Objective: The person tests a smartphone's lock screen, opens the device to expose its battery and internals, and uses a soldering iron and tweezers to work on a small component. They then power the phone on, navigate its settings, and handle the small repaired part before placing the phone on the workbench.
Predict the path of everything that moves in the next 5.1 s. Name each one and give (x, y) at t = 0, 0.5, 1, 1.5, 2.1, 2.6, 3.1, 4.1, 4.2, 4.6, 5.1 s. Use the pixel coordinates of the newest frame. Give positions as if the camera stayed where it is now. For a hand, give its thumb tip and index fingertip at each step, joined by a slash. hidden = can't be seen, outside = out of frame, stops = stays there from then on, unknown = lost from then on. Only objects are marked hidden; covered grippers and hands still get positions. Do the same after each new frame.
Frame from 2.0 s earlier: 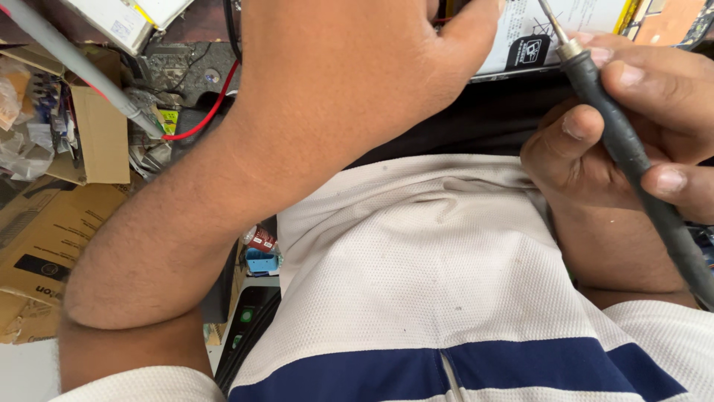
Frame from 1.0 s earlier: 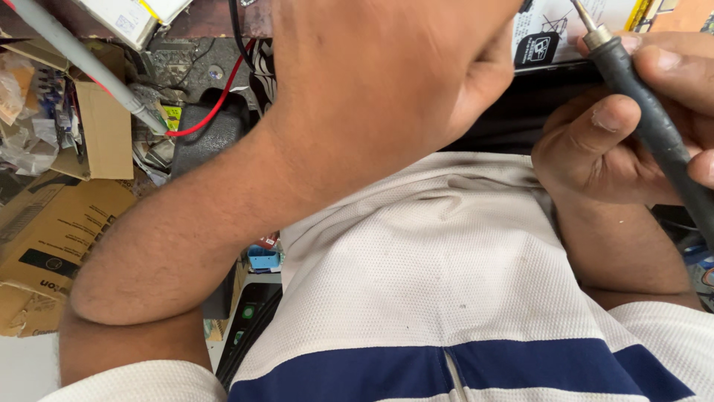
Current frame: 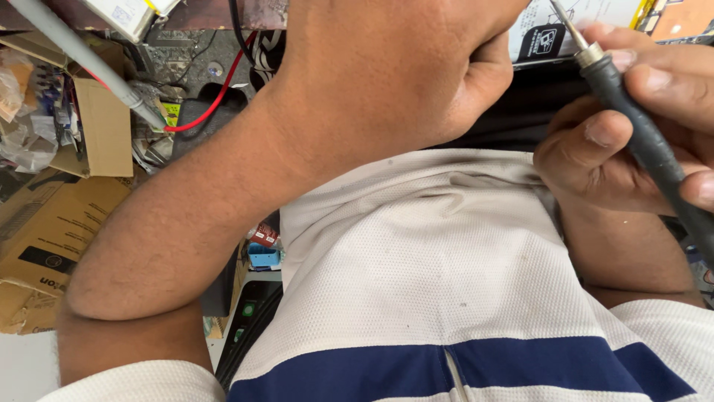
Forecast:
soldering iron with dark grey handle: (645, 140) (618, 148) (639, 127) (636, 122) (638, 118) (665, 78) outside (701, 91) (702, 89) (693, 91) (693, 92)
left hand: (465, 27)/(467, 46) (484, 27)/(480, 41) (483, 37)/(486, 31) (494, 34)/(490, 29) (499, 41)/(487, 33) (492, 29)/(484, 30) (483, 11)/(487, 23) (485, 24)/(482, 30) (492, 29)/(481, 41) (497, 35)/(481, 46) (497, 32)/(489, 42)
right hand: (605, 124)/outside (582, 118)/(668, 107) (609, 132)/(710, 157) (601, 117)/(698, 144) (612, 112)/(647, 73) (707, 121)/(652, 71) outside (656, 52)/(693, 42) (657, 63)/(669, 46) (656, 52)/(631, 44) (653, 57)/(617, 54)

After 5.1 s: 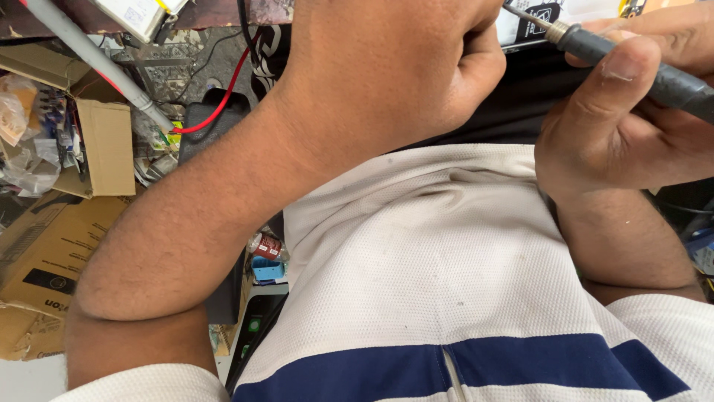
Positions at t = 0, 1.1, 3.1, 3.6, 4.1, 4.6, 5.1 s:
smartphone with exposed battery: (567, 8) (567, 8) (567, 8) outside outside outside outside
left hand: (474, 31)/(466, 41) (479, 20)/(475, 24) outside (506, 71)/outside (621, 203)/(621, 70) (373, 101)/(528, 14) (271, 36)/(504, 2)
right hand: (622, 51)/(590, 52) (633, 37)/(589, 47) unknown

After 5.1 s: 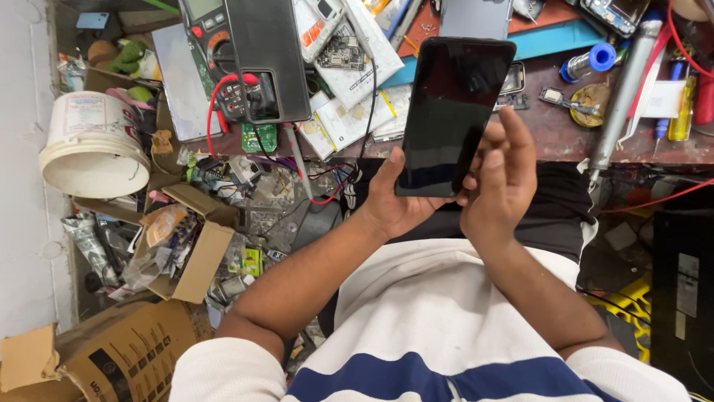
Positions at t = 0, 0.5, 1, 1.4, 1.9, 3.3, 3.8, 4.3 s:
smartphone with exposed battery: (452, 116) (456, 113) (451, 117) (458, 119) (453, 122) (469, 136) (472, 135) (462, 138)
left hand: (389, 147)/(459, 148) (395, 148)/(458, 148) (391, 147)/(456, 150) (395, 148)/(461, 153) (396, 146)/(458, 154) (413, 159)/(456, 167) (414, 164)/(466, 168) (405, 158)/(460, 163)
right hand: (500, 148)/(508, 109) (491, 163)/(492, 123) (453, 214)/(464, 160) (524, 195)/(558, 126) (424, 224)/(444, 175) (439, 208)/(464, 153) (463, 207)/(502, 155) (455, 217)/(490, 176)

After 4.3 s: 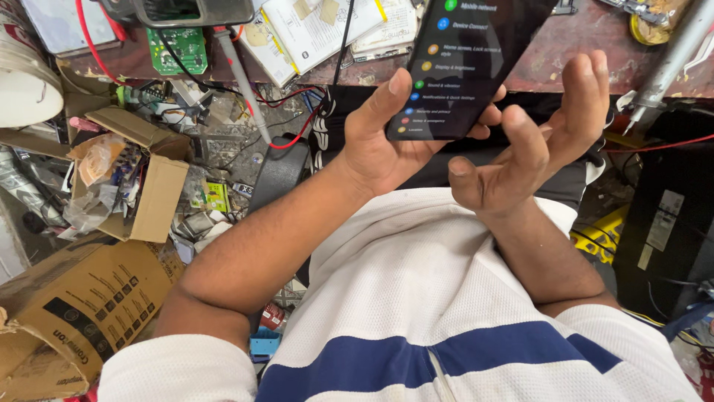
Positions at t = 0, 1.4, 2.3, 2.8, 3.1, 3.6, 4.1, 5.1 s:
smartphone with exposed battery: (474, 45) (465, 47) (463, 50) (464, 51) (484, 46) (551, 113) (566, 128) (558, 137)
small speaker module with thin wires: hidden hidden hidden hidden hidden (492, 88) (490, 135) (491, 168)
left hand: (393, 77)/(470, 85) (393, 72)/(469, 81) (399, 74)/(475, 85) (399, 76)/(474, 84) (457, 113)/(463, 64) (501, 178)/(514, 104) (483, 133)/(475, 107) (487, 178)/(492, 154)
right hand: (456, 162)/(513, 106) (444, 151)/(486, 96) (476, 144)/(511, 107) (471, 145)/(514, 112) (503, 158)/(595, 101) (542, 187)/(557, 37) (564, 216)/(560, 61) (554, 219)/(564, 63)

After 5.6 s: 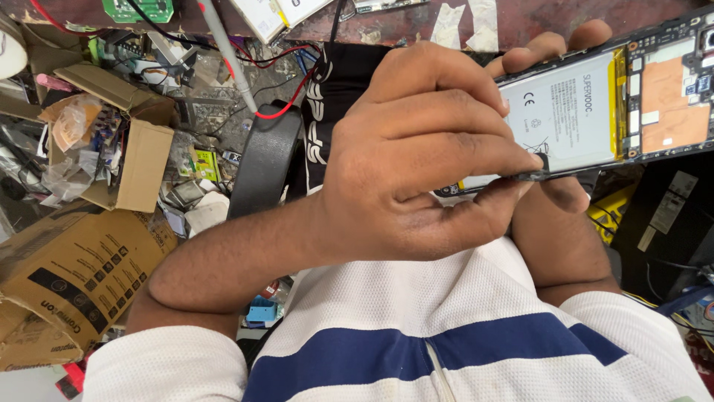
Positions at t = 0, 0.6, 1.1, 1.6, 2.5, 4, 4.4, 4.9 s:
smartphone with exposed battery: (580, 114) (581, 115) hidden hidden (625, 94) (528, 49) (545, 6) (532, 22)
small speaker module with thin wires: (529, 175) (524, 205) (527, 194) (527, 191) (443, 89) (483, 40) (485, 5) (484, 10)
left hand: (517, 182)/(529, 160) (513, 212)/(530, 195) (516, 202)/(534, 184) (511, 197)/(530, 180) (449, 96)/(446, 39) (468, 74)/(482, 49) (467, 53)/(491, 10) (467, 58)/(491, 15)

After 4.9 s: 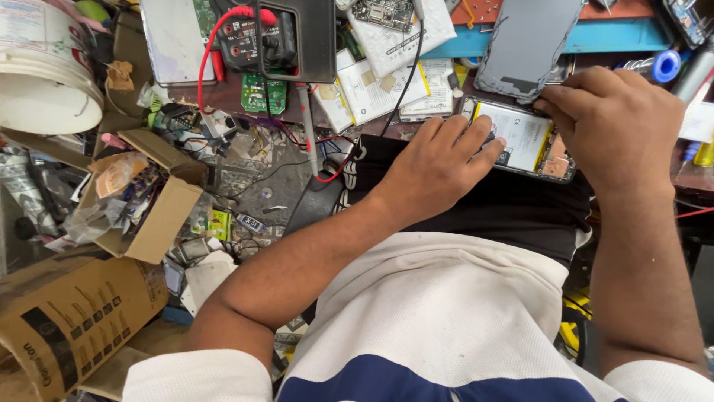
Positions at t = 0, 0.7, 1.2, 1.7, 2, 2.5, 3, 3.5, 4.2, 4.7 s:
black plastic speaker housing: (565, 116) (583, 145) (528, 218) (527, 236) (525, 240) (523, 250) (523, 263) (513, 268) (513, 281) (517, 282)
left hand: (478, 162)/(495, 139) (513, 203)/(512, 164) (489, 204)/(508, 200) (515, 247)/(516, 237) (519, 252)/(520, 248) (515, 257)/(518, 258) (512, 255)/(504, 275) (507, 263)/(506, 271) (510, 299)/(521, 268) (510, 301)/(521, 268)
right hand: (548, 104)/(556, 96) (572, 154)/(584, 148) (527, 249)/(543, 209) (538, 243)/(543, 230) (547, 262)/(544, 248) (551, 276)/(540, 263) (550, 302)/(538, 282) (541, 309)/(534, 286) (547, 317)/(549, 300) (551, 316)/(554, 303)

